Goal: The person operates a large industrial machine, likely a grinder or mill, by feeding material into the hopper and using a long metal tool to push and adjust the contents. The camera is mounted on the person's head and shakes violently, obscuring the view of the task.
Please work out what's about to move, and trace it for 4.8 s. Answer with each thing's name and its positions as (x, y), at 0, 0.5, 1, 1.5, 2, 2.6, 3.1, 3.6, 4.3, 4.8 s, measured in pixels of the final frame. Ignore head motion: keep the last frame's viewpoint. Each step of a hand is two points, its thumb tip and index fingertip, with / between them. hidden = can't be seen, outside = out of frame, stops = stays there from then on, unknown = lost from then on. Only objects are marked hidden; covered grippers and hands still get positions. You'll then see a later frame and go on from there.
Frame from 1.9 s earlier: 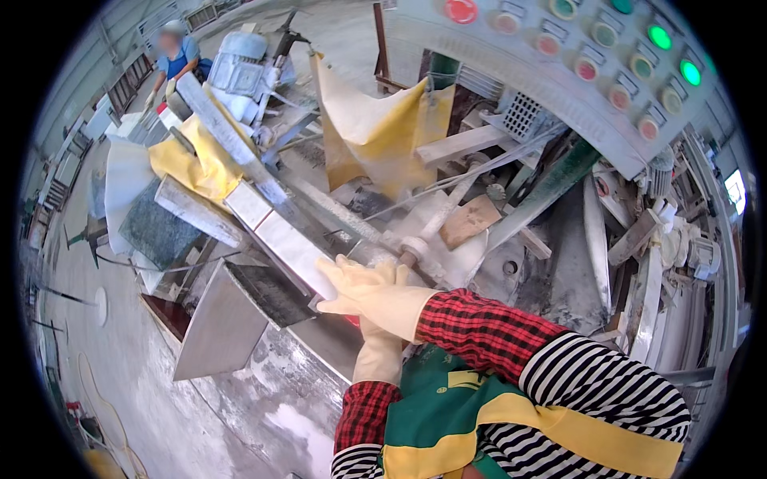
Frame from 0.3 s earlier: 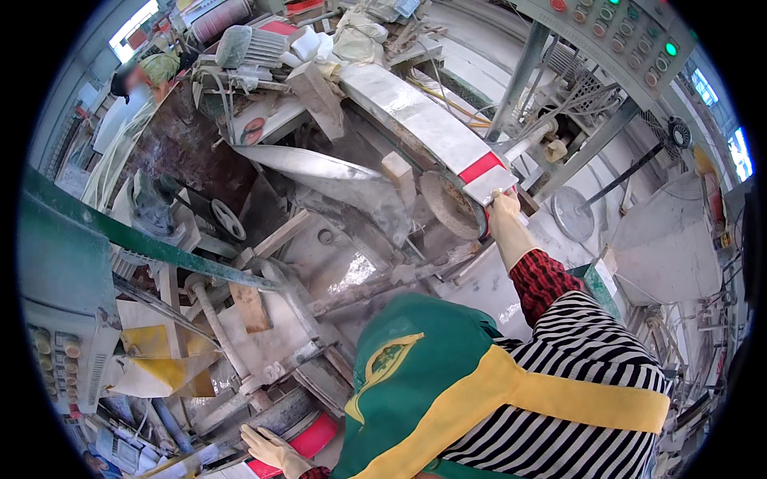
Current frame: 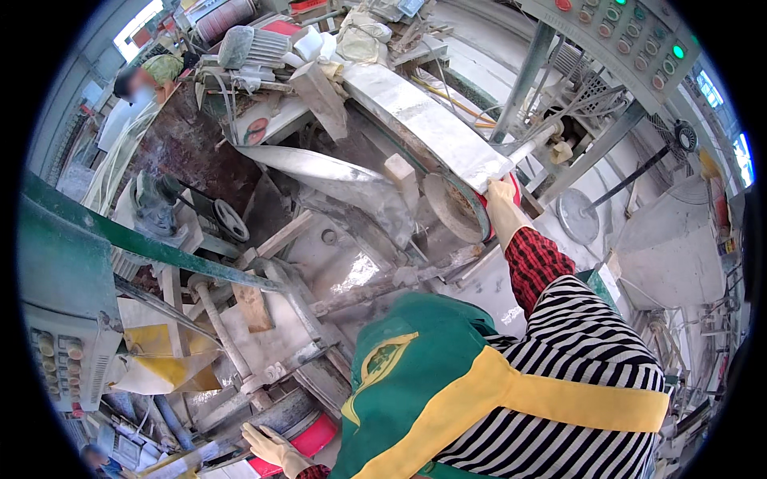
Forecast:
small white rectangular tile: hidden (243, 473) (243, 473) (243, 473) (250, 468) (249, 447) (362, 231) (495, 181) stops
left hand: (261, 428)/(243, 423) (267, 425)/(251, 423) (263, 422)/(246, 421) (262, 415)/(249, 415) (268, 414)/(254, 415) (281, 413)/(269, 415) (280, 414)/(258, 415) (268, 421)/(249, 421) stops
right hand: (487, 182)/(496, 169) (484, 171)/(492, 164) (289, 326)/(274, 316) (260, 462)/(234, 457) (274, 469)/(243, 459) (263, 449)/(246, 437) (365, 220)/(360, 229) (491, 197)/(495, 187) (493, 189)/(496, 180) (489, 187)/(500, 189)

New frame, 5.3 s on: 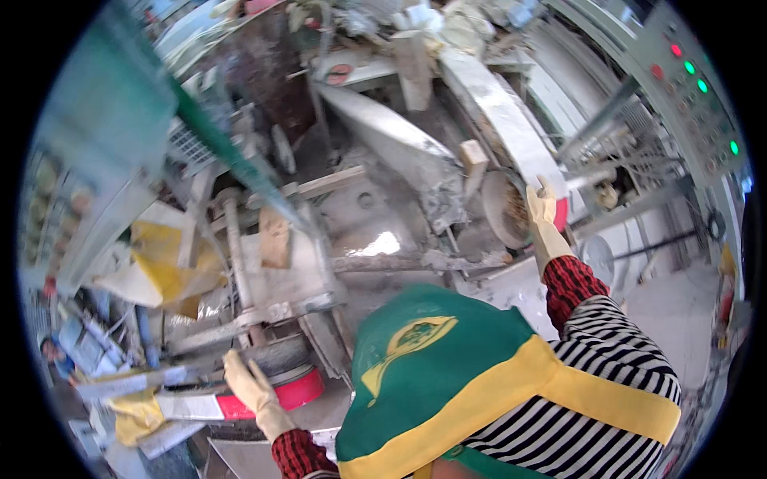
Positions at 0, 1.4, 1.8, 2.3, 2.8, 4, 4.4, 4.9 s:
small white rectangular tile: (204, 407) (204, 407) (209, 406) (213, 410) (274, 323) (545, 199) (544, 200) (539, 193)
left hand: (247, 365)/(231, 352) (264, 352)/(246, 346) (257, 350)/(245, 340) (259, 345)/(244, 338) (285, 349)/(265, 343) (249, 356)/(229, 354) (253, 354)/(231, 351) (261, 357)/(237, 354)
right hand: (527, 187)/(537, 179) (230, 362)/(214, 344) (239, 409)/(210, 381) (245, 404)/(214, 384) (278, 320)/(276, 314) (535, 214)/(552, 205) (535, 207)/(548, 209) (551, 199)/(572, 193)

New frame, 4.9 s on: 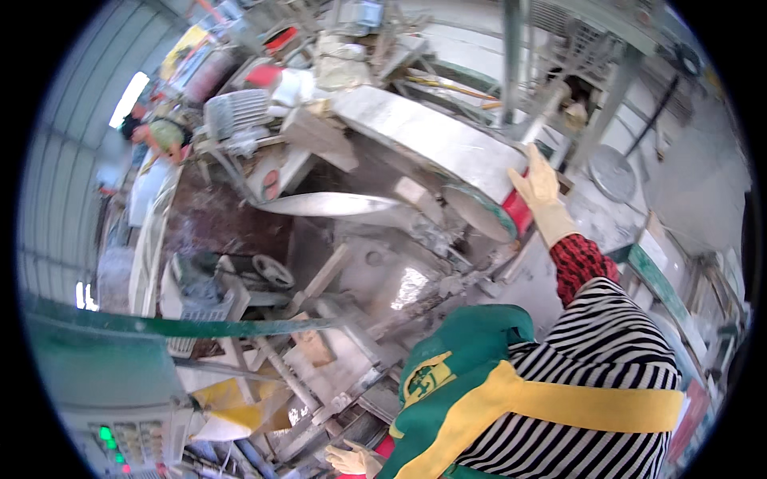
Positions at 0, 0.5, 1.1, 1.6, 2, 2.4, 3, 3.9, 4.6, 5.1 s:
left hand: (345, 440)/(324, 446) (355, 436)/(333, 444) (357, 431)/(333, 441) (357, 431)/(335, 439) (365, 429)/(344, 435) (357, 442)/(335, 452) (363, 443)/(342, 458) (366, 439)/(345, 452) (352, 438)/(327, 438) (346, 424)/(334, 421)
right hand: (517, 172)/(534, 149) (503, 172)/(519, 151) (488, 213)/(495, 184) (487, 166)/(505, 140) (494, 153)/(505, 137) (480, 158)/(483, 139) (462, 164)/(462, 139) (457, 160)/(458, 137) (354, 289)/(342, 278) (341, 470)/(316, 464)

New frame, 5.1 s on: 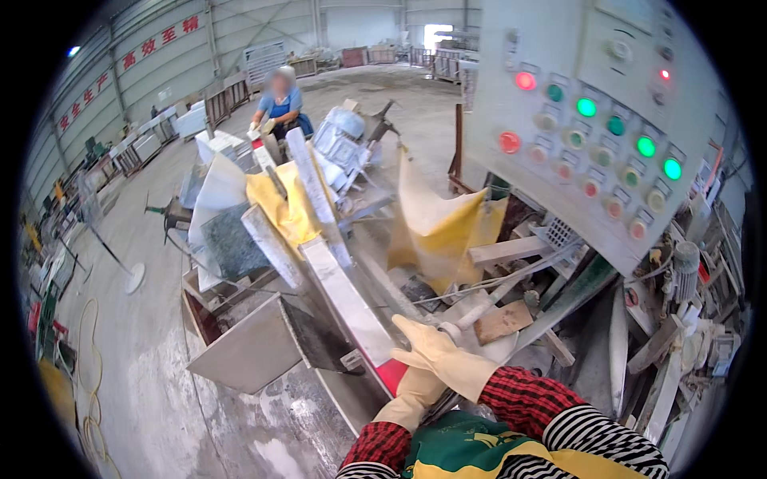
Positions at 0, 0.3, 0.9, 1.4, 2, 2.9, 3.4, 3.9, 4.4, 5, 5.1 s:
small white rectangular tile: (376, 341) (374, 336) (445, 348) (614, 464) outside outside (635, 474) hidden hidden hidden hidden
small white rectangular tile: hidden hidden hidden hidden hidden hidden (371, 323) (371, 323) (366, 323) (489, 348) (540, 375)
left hand: (457, 369)/(459, 355) (452, 375)/(457, 355) (452, 385)/(453, 368) (425, 347)/(426, 331) (423, 345)/(423, 324) (412, 347)/(407, 328) (425, 350)/(431, 333) (437, 357)/(435, 343) (437, 359)/(435, 338) (438, 366)/(439, 346) (442, 367)/(445, 346)
right hand: (398, 353)/(402, 320) (373, 361)/(382, 331) (436, 365)/(440, 338) (608, 465)/(609, 462) outside outside (558, 396)/(565, 381) (400, 341)/(402, 309) (366, 350)/(371, 315) (497, 346)/(493, 343) (549, 372)/(544, 370)

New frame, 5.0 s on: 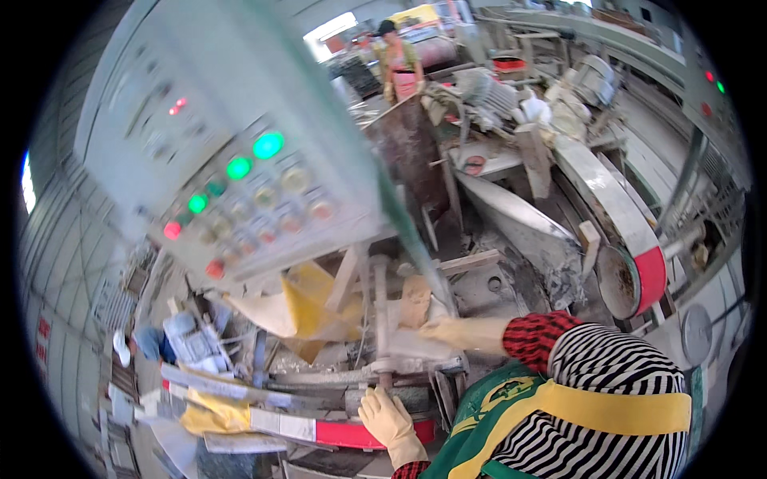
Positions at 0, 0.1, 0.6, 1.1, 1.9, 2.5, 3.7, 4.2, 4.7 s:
small white rectangular tile: (416, 345) (474, 310) (645, 273) (641, 270) (642, 275) (637, 246) hidden hidden hidden
left hand: (398, 398)/(380, 389) (401, 396)/(383, 385) (365, 414)/(347, 414) (363, 412)/(341, 406) (371, 421)/(348, 422) (386, 422)/(359, 421) (391, 407)/(374, 398) (384, 401)/(371, 387) (394, 396)/(379, 386)
right hand: (418, 337)/(417, 336) (477, 300)/(474, 300) (648, 278)/(650, 271) (642, 276)/(647, 268) (642, 281)/(648, 280) (640, 247)/(652, 234) (620, 247)/(633, 227) (511, 303)/(508, 283) (380, 390)/(361, 371)

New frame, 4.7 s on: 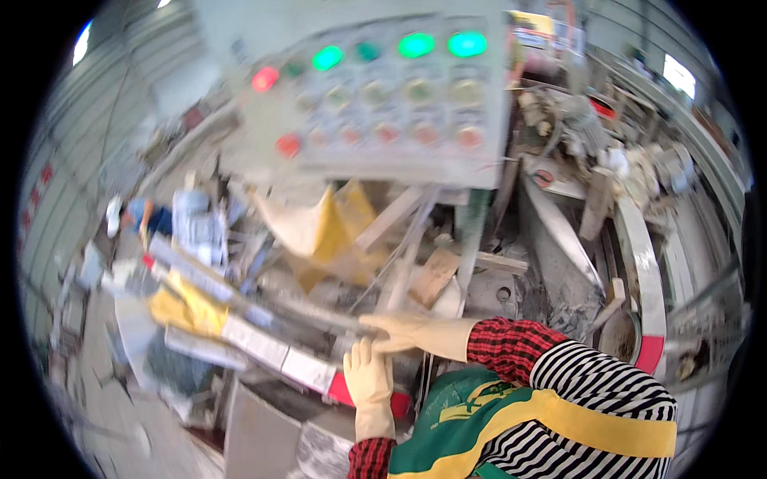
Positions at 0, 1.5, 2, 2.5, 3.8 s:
small white rectangular tile: (308, 370) (559, 302) (648, 341) (648, 341) hidden
left hand: (389, 358)/(379, 343) (401, 368)/(392, 351) (355, 356)/(347, 346) (359, 351)/(349, 338) (370, 359)/(359, 345)
right hand: (378, 347)/(365, 320) (567, 306)/(561, 302) (638, 347)/(652, 345) (641, 348)/(650, 348) (422, 332)/(405, 311)

